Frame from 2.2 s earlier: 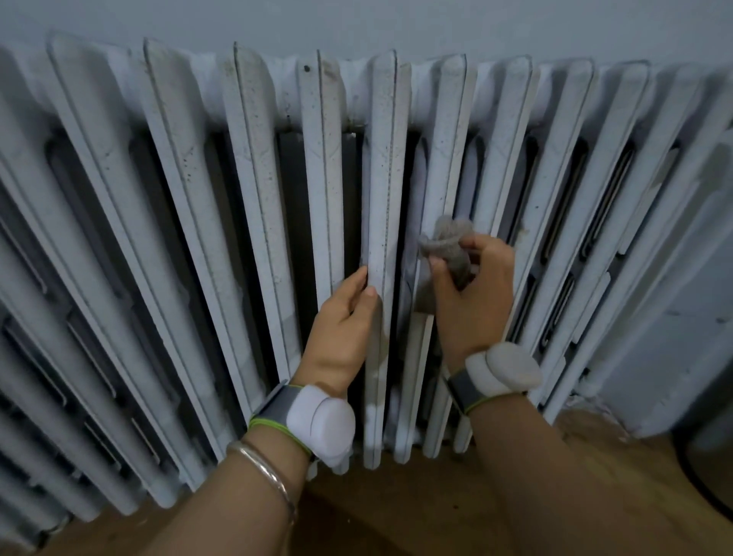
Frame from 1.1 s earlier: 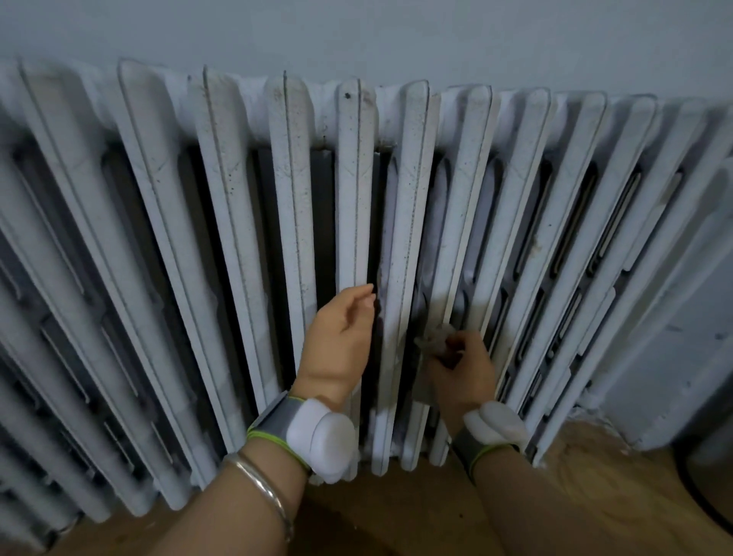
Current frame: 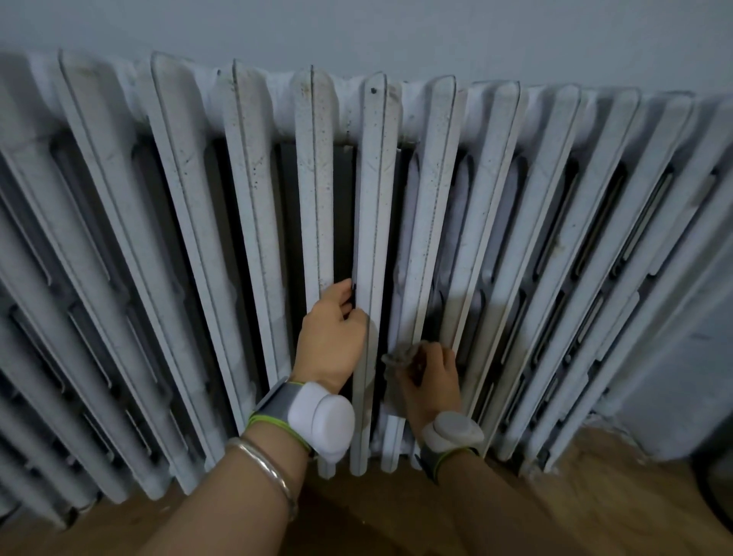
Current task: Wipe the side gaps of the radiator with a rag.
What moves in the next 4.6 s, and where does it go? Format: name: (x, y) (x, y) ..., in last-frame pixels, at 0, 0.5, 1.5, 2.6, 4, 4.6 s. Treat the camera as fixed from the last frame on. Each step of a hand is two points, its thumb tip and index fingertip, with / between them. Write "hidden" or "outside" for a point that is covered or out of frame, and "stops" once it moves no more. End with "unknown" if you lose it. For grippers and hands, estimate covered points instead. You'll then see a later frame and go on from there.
gray cleaning rag: (403, 365) (426, 261) (393, 360) (362, 375) (362, 352) (324, 325)
left hand: (356, 306)/(348, 272) (357, 315)/(356, 276) (293, 314)/(307, 298) (305, 322)/(302, 279) (292, 331)/(302, 301) (238, 343)/(251, 315)
right hand: (399, 365)/(410, 354) (419, 266)/(443, 252) (390, 365)/(404, 360) (356, 380)/(367, 367) (352, 359)/(368, 349) (313, 334)/(329, 320)

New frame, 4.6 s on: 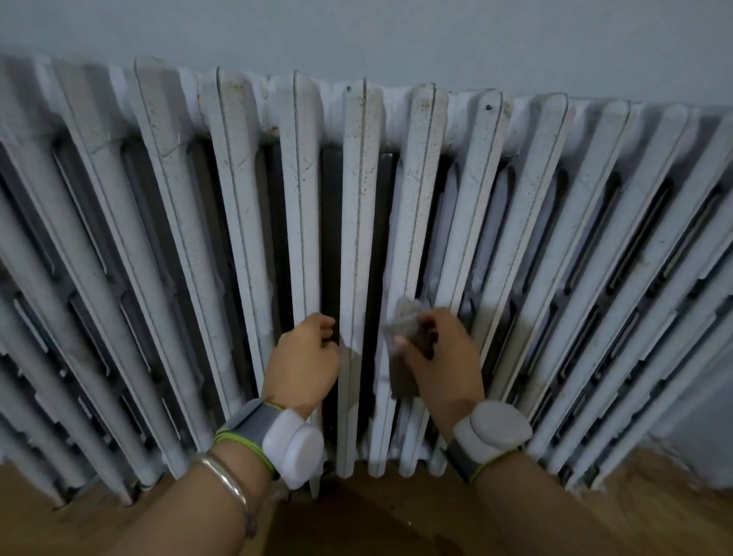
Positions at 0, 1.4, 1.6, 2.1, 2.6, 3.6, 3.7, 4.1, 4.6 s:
gray cleaning rag: (408, 328) (392, 322) (409, 261) (394, 331) (390, 377) (352, 312) (350, 335) (349, 374) (359, 246)
left hand: (324, 340)/(333, 314) (342, 341)/(341, 292) (337, 342)/(338, 293) (339, 343)/(340, 293) (317, 343)/(334, 312) (286, 324)/(306, 293) (288, 329)/(307, 296) (294, 339)/(303, 301) (287, 352)/(290, 301)
right hand: (397, 335)/(412, 323) (389, 333)/(399, 321) (407, 273)/(426, 256) (382, 340)/(402, 326) (386, 385)/(395, 375) (341, 325)/(357, 307) (342, 349)/(355, 333) (348, 384)/(357, 371) (357, 263)/(372, 240)

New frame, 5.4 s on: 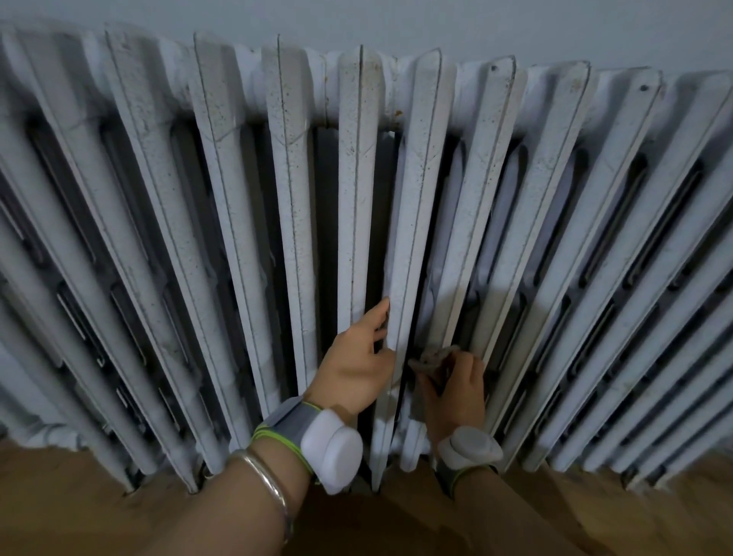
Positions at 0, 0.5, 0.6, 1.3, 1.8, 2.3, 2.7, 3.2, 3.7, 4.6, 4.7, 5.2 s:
gray cleaning rag: (432, 365) (423, 374) (422, 357) (397, 289) (383, 380) (411, 269) (386, 332) (378, 392) (358, 292) (343, 370) (342, 380) (348, 317)
left hand: (385, 348)/(384, 292) (365, 354)/(382, 308) (349, 344)/(374, 309) (333, 323)/(329, 281) (344, 334)/(335, 287) (331, 350)/(333, 291) (331, 352)/(332, 289) (329, 347)/(333, 295) (273, 330)/(280, 303) (290, 343)/(291, 295) (289, 347)/(290, 295) (289, 350)/(294, 305)
right hand: (419, 373)/(437, 362) (422, 381)/(431, 376) (417, 367)/(428, 361) (394, 305)/(406, 291) (385, 387)/(392, 383) (417, 283)/(422, 256) (394, 349)/(394, 332) (388, 404)/(388, 393) (360, 308)/(364, 289) (348, 383)/(349, 368) (345, 392)/(348, 380) (347, 322)/(360, 306)

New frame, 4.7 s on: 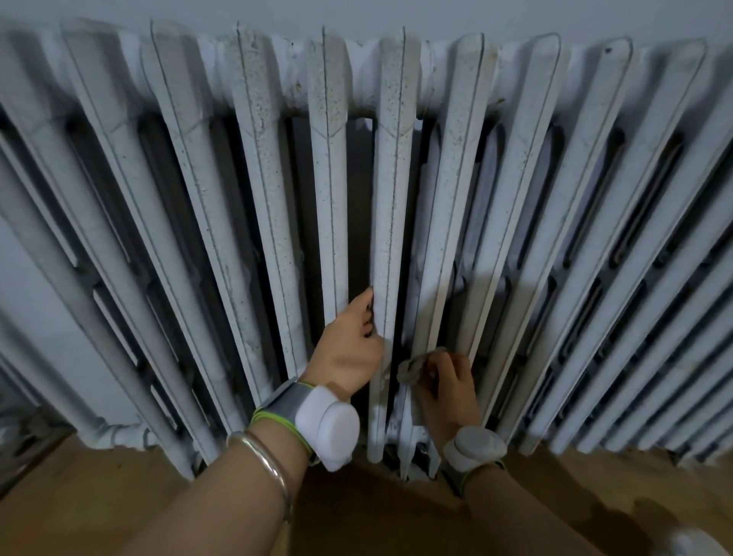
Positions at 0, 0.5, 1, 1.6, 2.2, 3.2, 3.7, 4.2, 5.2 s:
gray cleaning rag: (416, 369) (438, 306) (425, 302) (416, 364) (409, 338) (377, 374) (391, 267) (382, 324) (343, 316)
left hand: (376, 338)/(369, 288) (377, 341)/(372, 298) (365, 341)/(366, 298) (368, 343)/(369, 294) (319, 331)/(332, 319) (324, 346)/(331, 301) (325, 347)/(337, 308) (328, 349)/(330, 301) (263, 324)/(284, 314)
right hand: (420, 381)/(423, 369) (437, 311)/(451, 295) (421, 310)/(434, 294) (415, 376)/(422, 367) (408, 331)/(424, 325) (376, 380)/(383, 368) (390, 279)/(406, 264) (378, 338)/(386, 324) (340, 321)/(348, 304)

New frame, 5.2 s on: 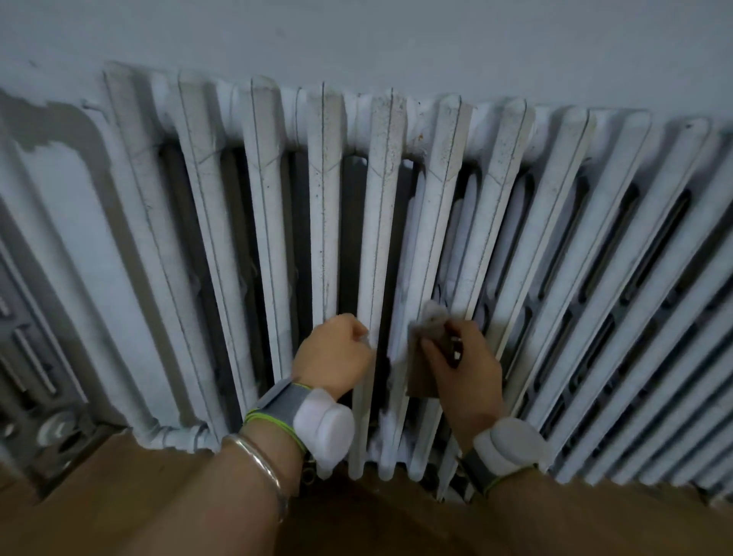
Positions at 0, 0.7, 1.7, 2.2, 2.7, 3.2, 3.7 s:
gray cleaning rag: (429, 335) (408, 337) (415, 310) (406, 335) (390, 395) (376, 389) (365, 298)
left hand: (356, 338)/(370, 329) (363, 351)/(370, 313) (355, 354)/(365, 310) (354, 355)/(363, 305) (351, 362)/(355, 308) (297, 356)/(320, 344) (300, 357)/(315, 335)
right hand: (425, 339)/(435, 325) (409, 352)/(417, 328) (411, 317)/(428, 295) (408, 349)/(416, 326) (394, 401)/(398, 388) (376, 397)/(382, 376) (372, 308)/(378, 284)

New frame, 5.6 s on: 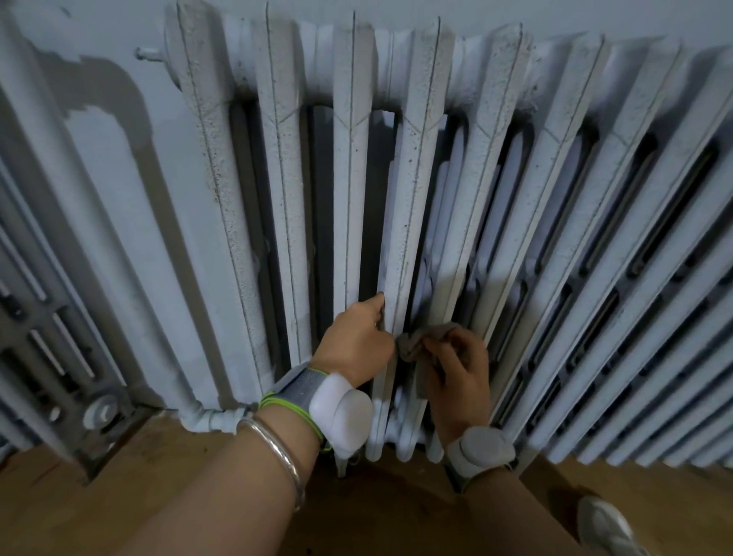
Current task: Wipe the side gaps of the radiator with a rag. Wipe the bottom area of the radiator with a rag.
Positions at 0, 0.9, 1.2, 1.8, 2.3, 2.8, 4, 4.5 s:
gray cleaning rag: (419, 344) (399, 285) (383, 284) (374, 369) (389, 320) (384, 311) (338, 269) (330, 345)
left hand: (383, 327)/(391, 309) (313, 331)/(317, 300) (328, 337)/(330, 298) (343, 335)/(353, 303) (332, 332)/(351, 294) (328, 332)/(348, 293) (273, 331)/(282, 332) (278, 331)/(284, 320)
right hand: (430, 360)/(431, 341) (413, 302)/(413, 276) (397, 301)/(394, 278) (382, 378)/(381, 364) (391, 343)/(395, 322) (393, 330)/(391, 308) (350, 287)/(351, 265) (339, 354)/(341, 338)

